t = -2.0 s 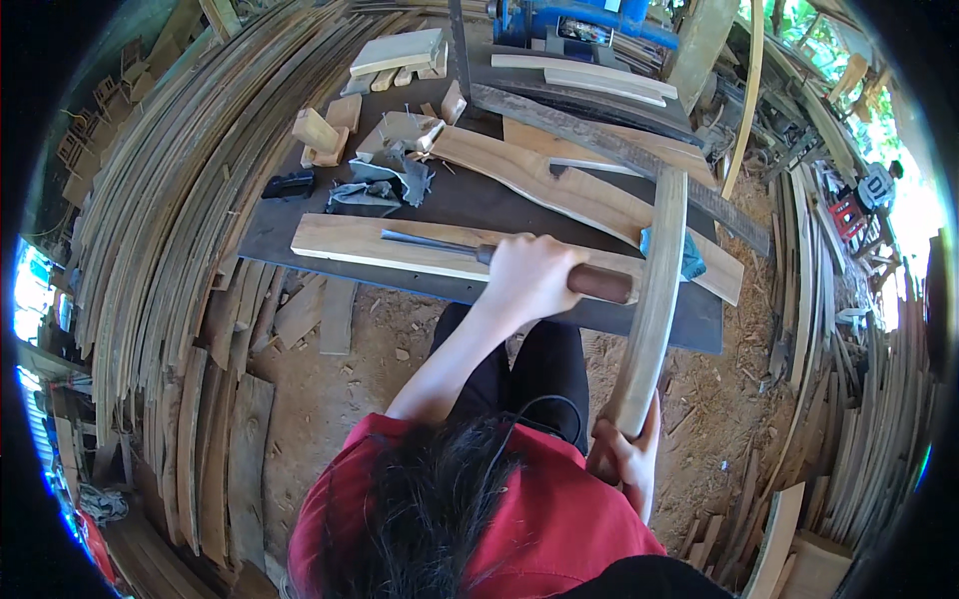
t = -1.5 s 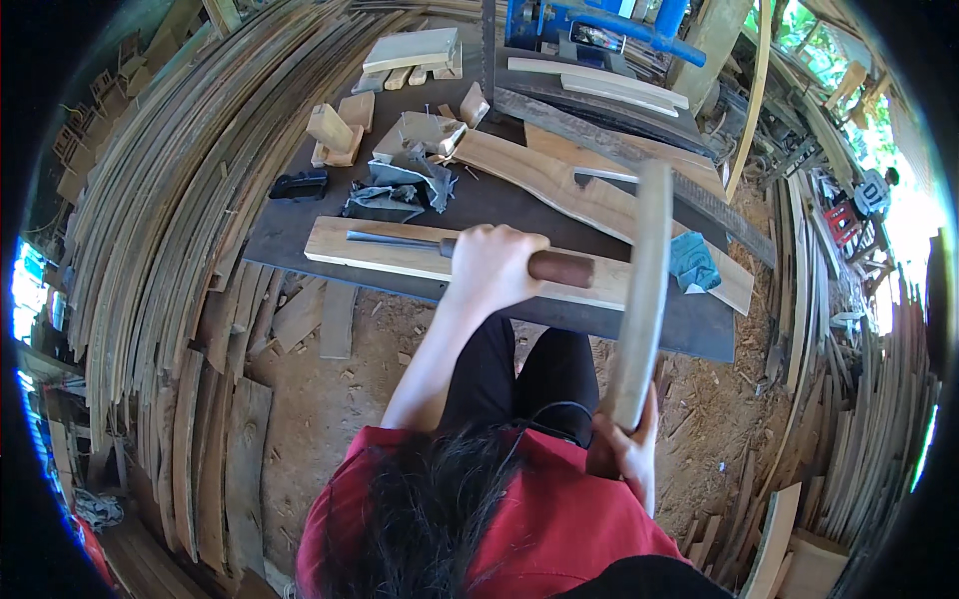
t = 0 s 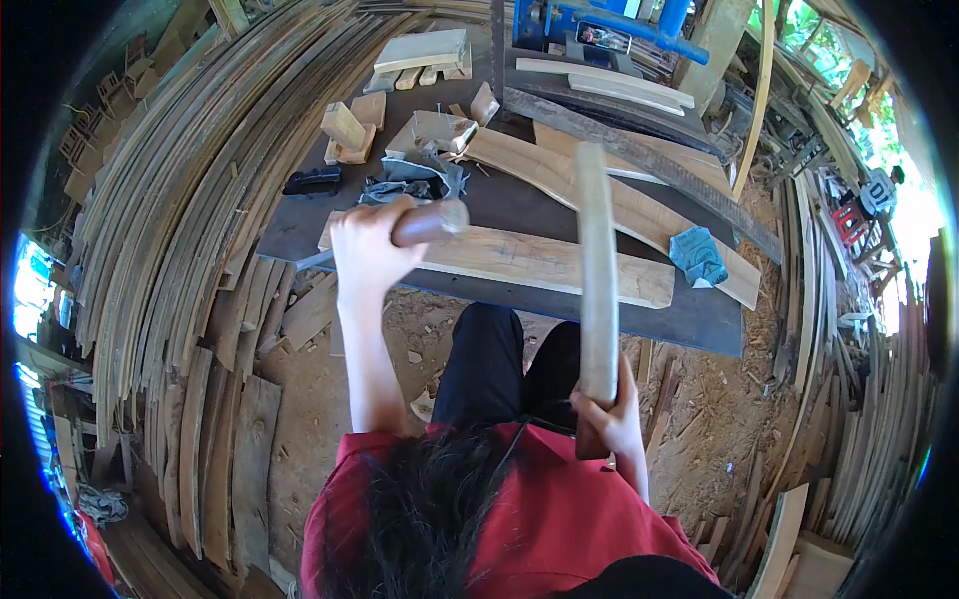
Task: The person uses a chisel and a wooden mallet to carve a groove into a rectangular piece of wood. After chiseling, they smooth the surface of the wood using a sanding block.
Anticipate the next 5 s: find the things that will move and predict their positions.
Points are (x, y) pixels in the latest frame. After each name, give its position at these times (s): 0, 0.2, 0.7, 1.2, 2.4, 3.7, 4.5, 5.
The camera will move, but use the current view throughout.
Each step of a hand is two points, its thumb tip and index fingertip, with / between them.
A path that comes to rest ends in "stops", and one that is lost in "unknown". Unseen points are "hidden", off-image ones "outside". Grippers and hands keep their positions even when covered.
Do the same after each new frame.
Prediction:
chisel with brown wooden handle: (382, 240) (513, 284) (704, 360) (686, 324) (539, 252) (392, 221) (656, 327) (590, 283)
long wooden stick mallet: (599, 299) (661, 305) (810, 402) (808, 397) (716, 338) (575, 293) (807, 404) (753, 357)
left hand: (420, 231)/(416, 212) (556, 302)/(579, 281) (730, 420)/(731, 407) (723, 369)/(725, 357) (598, 271)/(599, 255) (444, 225)/(438, 204) (694, 369)/(702, 353) (641, 313)/(643, 298)
right hand: (573, 396)/(593, 367) (615, 397)/(639, 364) (728, 446)/(757, 432) (727, 443)/(754, 424) (659, 428)/(672, 396) (557, 399)/(573, 365) (734, 439)/(749, 425) (683, 417)/(692, 394)

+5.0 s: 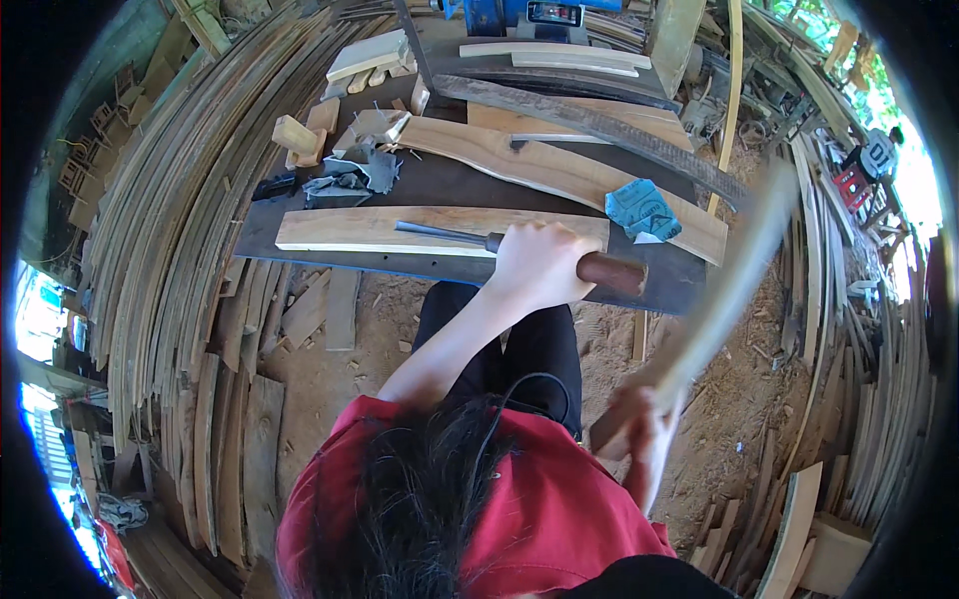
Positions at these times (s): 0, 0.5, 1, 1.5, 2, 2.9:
chisel with brown wooden handle: (521, 250) (474, 237) (418, 227) (336, 197) (356, 199) (370, 189)
long wooden stick mallet: (716, 317) (607, 282) (530, 266) (605, 129) (597, 141) (557, 147)
left hand: (582, 276)/(582, 260) (534, 266)/(534, 247) (465, 237)/(466, 216) (385, 202)/(361, 173) (411, 203)/(399, 172) (636, 546)/(633, 532)
right hand: (641, 389)/(659, 365) (576, 391)/(607, 356) (538, 377)/(559, 352) (655, 196)/(687, 161) (629, 163)/(652, 140) (563, 305)/(574, 322)

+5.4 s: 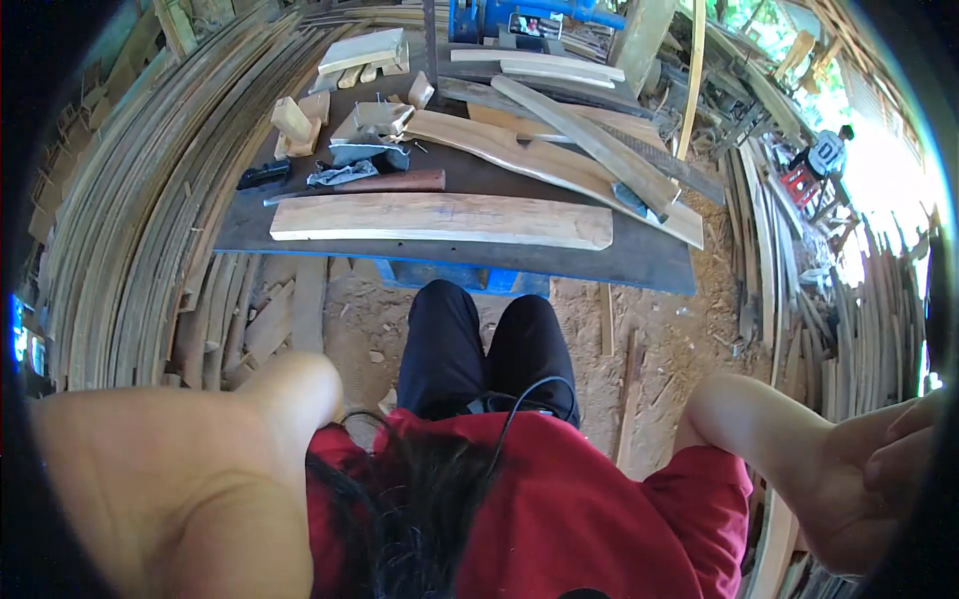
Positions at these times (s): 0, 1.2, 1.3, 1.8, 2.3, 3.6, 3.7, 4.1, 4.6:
long pale wooden plank: (442, 219) (442, 219) (442, 219) (499, 235) (603, 152) (560, 164) stops

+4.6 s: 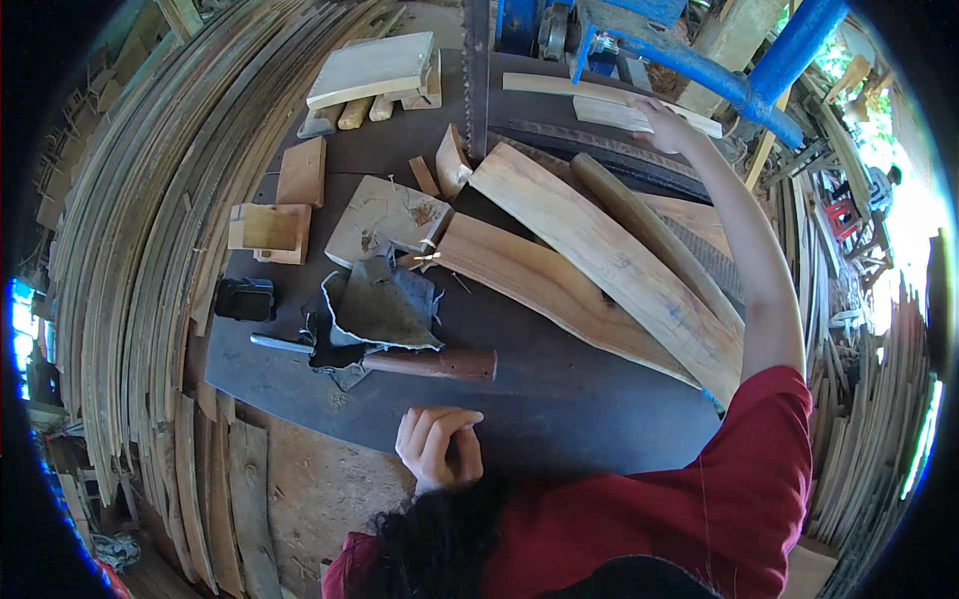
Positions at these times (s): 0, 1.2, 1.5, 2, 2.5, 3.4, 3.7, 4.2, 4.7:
long wooden stick mallet: (656, 240) (656, 240) (656, 240) (656, 240) (683, 268) (654, 242) (671, 207) (623, 203) (668, 442)
long pale wooden plank: (617, 262) (617, 262) (617, 262) (646, 275) (699, 282) (708, 270) (732, 391) stops
short cracked wooden slat: (626, 115) (625, 416) (617, 411) (616, 420) (606, 428) stops
left hand: (461, 420)/(469, 415) (499, 428)/(492, 398) (557, 423)/(563, 390) (537, 419)/(551, 395) (545, 424)/(554, 401) (551, 433)/(556, 407) (551, 434)/(556, 408) (547, 434)/(555, 409) (537, 433)/(547, 409)
right hand: (634, 136)/(632, 105) (597, 430)/(615, 381) (632, 391)/(664, 344) (649, 338)/(682, 291) (709, 311)/(741, 251) (672, 276)/(692, 234) (679, 239)/(700, 190) (633, 199)/(641, 150) (697, 363)/(715, 324)

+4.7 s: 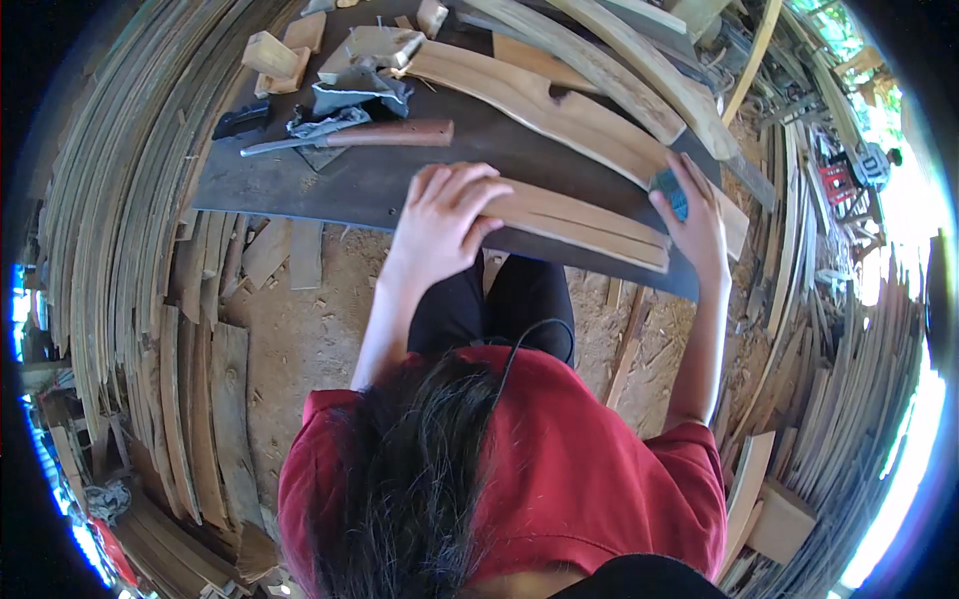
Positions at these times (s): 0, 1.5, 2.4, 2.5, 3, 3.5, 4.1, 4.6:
short cracked wooden slat: (562, 219) (507, 198) (508, 197) (503, 197) (509, 197) stops
blue sanding pad: (673, 195) (584, 204) (510, 187) (570, 202) (522, 193) (500, 193) (501, 198) (495, 189)
left hand: (495, 221)/(504, 189) (458, 214)/(444, 168) (421, 198)/(429, 165) (418, 193)/(427, 168) (415, 187)/(425, 166) (414, 189)/(426, 168) (420, 194)/(429, 172) (422, 195)/(429, 172)
right hand: (659, 188)/(674, 153) (539, 205)/(541, 186) (461, 215)/(479, 170) (527, 218)/(546, 177) (468, 226)/(488, 178) (436, 234)/(459, 184) (424, 261)/(460, 190) (424, 237)/(459, 177)

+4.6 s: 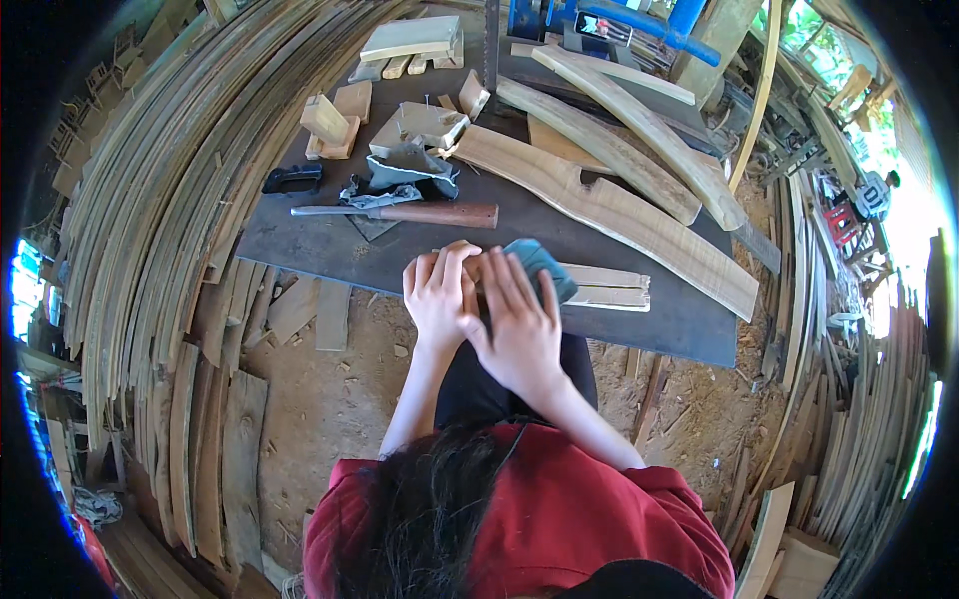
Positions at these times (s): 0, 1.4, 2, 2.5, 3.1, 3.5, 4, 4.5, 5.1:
blue sanding pad: (536, 271) (611, 298) (594, 293) (550, 285) (544, 279) (572, 275) (621, 288) (642, 301) (633, 294)
right hand: (468, 313)/(499, 258) (556, 324)/(570, 283) (537, 323)/(552, 279) (494, 325)/(509, 278) (490, 317)/(506, 270) (517, 303)/(533, 264) (559, 302)/(583, 264) (585, 308)/(611, 270) (575, 307)/(593, 267)

